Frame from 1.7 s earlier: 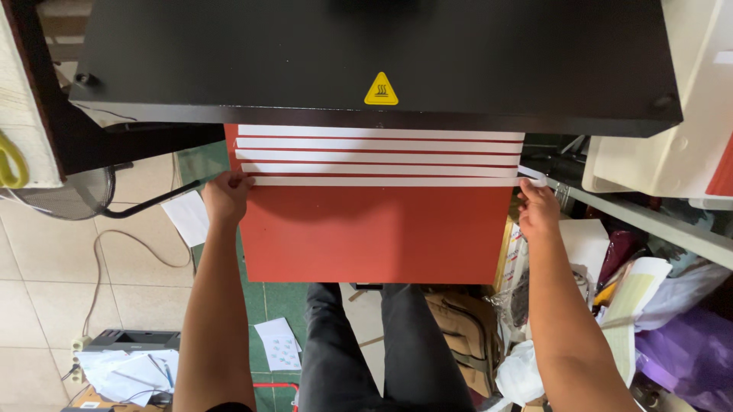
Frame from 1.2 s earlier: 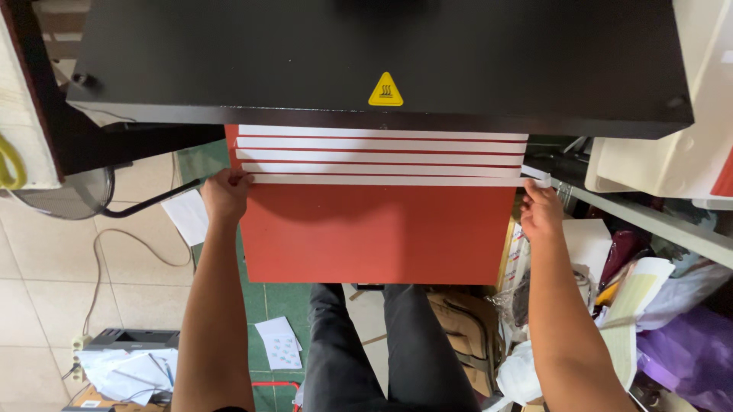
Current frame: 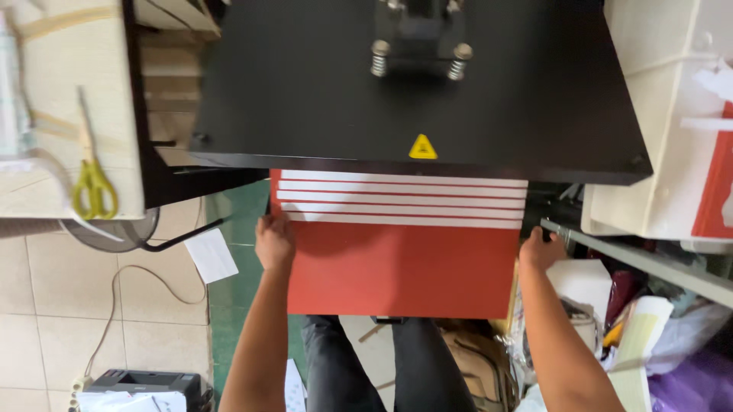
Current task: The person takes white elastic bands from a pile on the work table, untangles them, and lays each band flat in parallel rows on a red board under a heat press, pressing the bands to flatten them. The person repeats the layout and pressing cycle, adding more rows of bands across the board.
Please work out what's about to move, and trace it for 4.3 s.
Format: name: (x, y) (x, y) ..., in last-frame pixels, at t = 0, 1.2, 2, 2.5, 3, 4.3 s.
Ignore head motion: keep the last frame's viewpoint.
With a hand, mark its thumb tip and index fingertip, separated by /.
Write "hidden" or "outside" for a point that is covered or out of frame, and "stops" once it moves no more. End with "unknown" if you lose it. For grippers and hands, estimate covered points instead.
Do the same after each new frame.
white elastic band: hidden outside (256, 395) (450, 293) (436, 252) (407, 231)
left hand: (289, 216)/(288, 210) (42, 236)/(86, 229) (23, 327)/(47, 326) (284, 265)/(283, 265) (297, 231)/(295, 238) (290, 222)/(282, 225)
right hand: (536, 211)/(552, 219) (210, 270)/(203, 265) outside (628, 313)/(633, 306) (583, 254)/(588, 251) (528, 223)/(533, 224)

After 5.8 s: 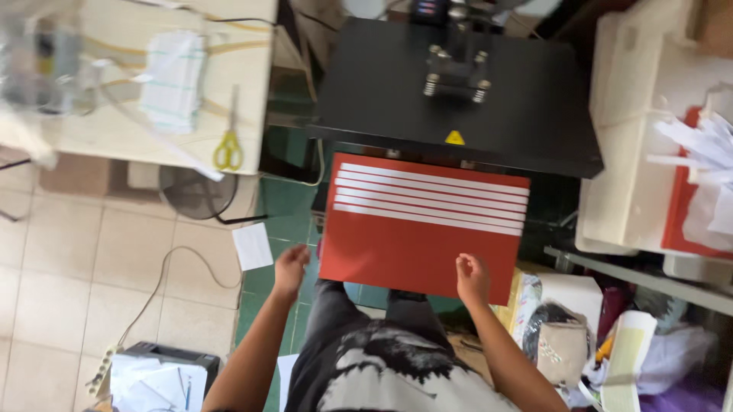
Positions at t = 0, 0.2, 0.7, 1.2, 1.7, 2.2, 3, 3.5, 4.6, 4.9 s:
white elastic band: (155, 137) (155, 137) (127, 120) (83, 197) (441, 342) (456, 248) (432, 232) stops
left hand: (309, 245)/(309, 241) (249, 194)/(249, 192) (191, 152)/(194, 154) (165, 373)/(157, 372) (294, 268)/(299, 267) (336, 214)/(334, 216) stops
right hand: (456, 249)/(460, 246) (444, 234)/(449, 230) (365, 246)/(369, 240) (291, 380)/(205, 269) outside/(620, 386) (584, 265)/(582, 270) (542, 242)/(543, 243) (552, 249)/(554, 250) (549, 244)/(553, 244) (548, 243)/(552, 245)

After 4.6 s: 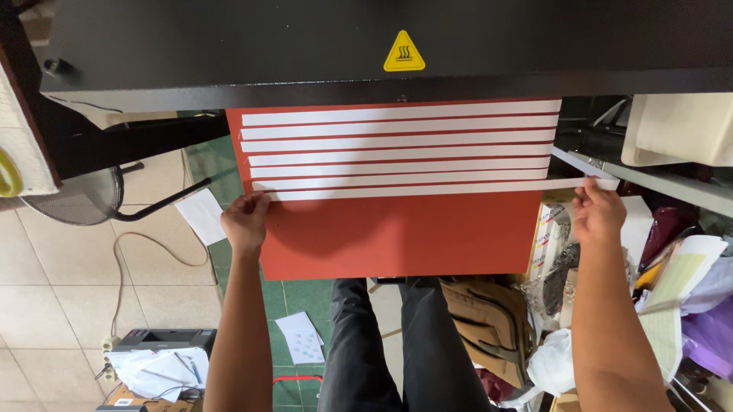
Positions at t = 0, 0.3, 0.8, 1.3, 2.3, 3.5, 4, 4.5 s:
white elastic band: (407, 190) (407, 189) (409, 190) (397, 187) (346, 177) stops
left hand: (267, 190)/(263, 188) (267, 190)/(261, 189) (266, 189)/(257, 189) (270, 188)/(261, 184) (588, 200)/(598, 172) outside outside unknown
right hand: (588, 169)/(593, 168) (587, 168)/(593, 169) (578, 173)/(583, 175) (549, 208)/(558, 205) (642, 242)/(653, 234) (604, 232)/(616, 223) (618, 226)/(625, 218) outside

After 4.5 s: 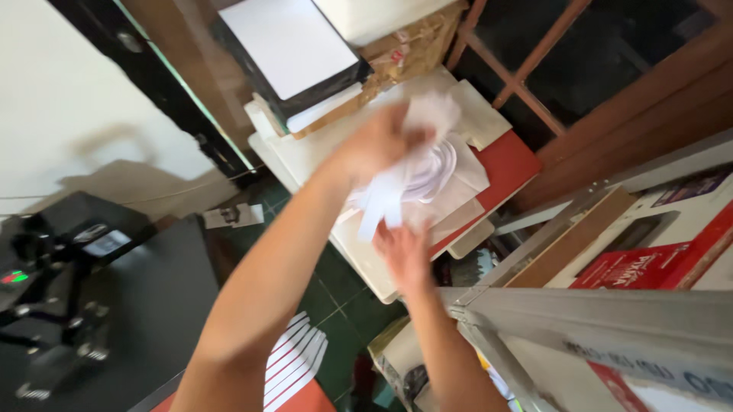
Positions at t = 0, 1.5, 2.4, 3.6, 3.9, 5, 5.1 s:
bundle of white elastic bands: (407, 154) (324, 220) hidden outside outside outside outside
left hand: (425, 142)/(421, 130) outside/(246, 371) unknown

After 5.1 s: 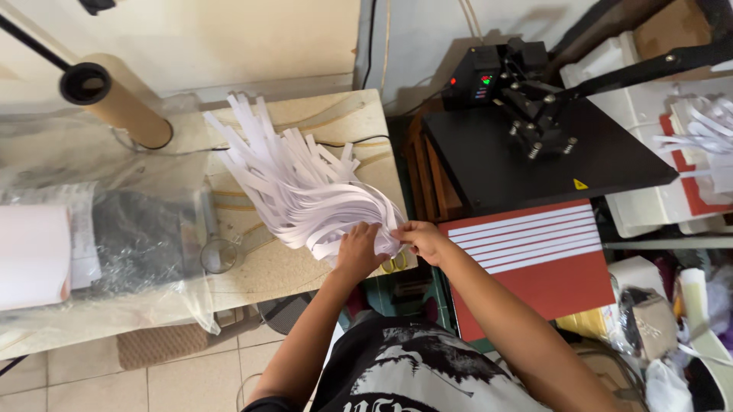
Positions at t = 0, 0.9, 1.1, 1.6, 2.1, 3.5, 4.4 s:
white elastic band: (389, 223) (486, 262) (584, 297) (601, 397) (666, 404) (533, 272) (529, 274)
left hand: (386, 257)/(379, 222) (356, 246)/(358, 231) (361, 252)/(358, 229) (535, 349)/(536, 300) (545, 368)/(541, 365) (450, 289)/(444, 290) (448, 290)/(441, 292)
right hand: (393, 232)/(395, 232) (578, 288)/(585, 277) outside outside/(638, 401) outside (595, 251)/(594, 248) (593, 255)/(594, 252)

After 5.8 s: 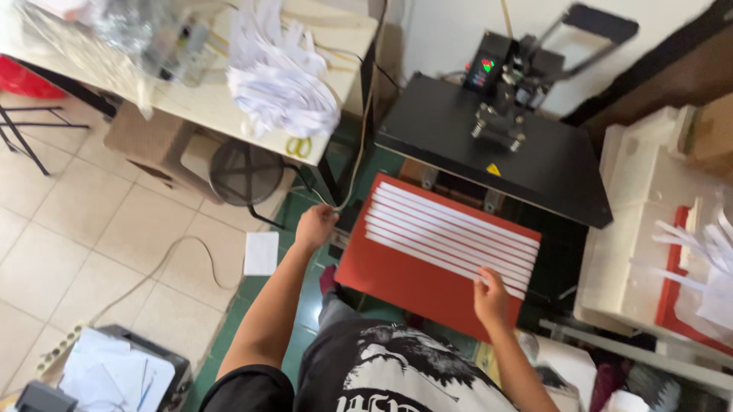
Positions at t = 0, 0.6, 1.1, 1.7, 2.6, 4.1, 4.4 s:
white elastic band: hidden hidden hidden (502, 326) (451, 280) (447, 273) (447, 273)
left hand: (338, 214)/(333, 207) (285, 109)/(287, 103) (285, 72)/(276, 35) (401, 272)/(406, 273) (369, 246)/(364, 249) (354, 289)/(351, 283) (344, 302)/(350, 298)
right hand: (476, 271)/(478, 262) (417, 286)/(422, 278) (391, 270)/(400, 260) (628, 407)/(628, 400) (536, 306)/(538, 309) (507, 330)/(507, 334) (480, 312)/(478, 308)

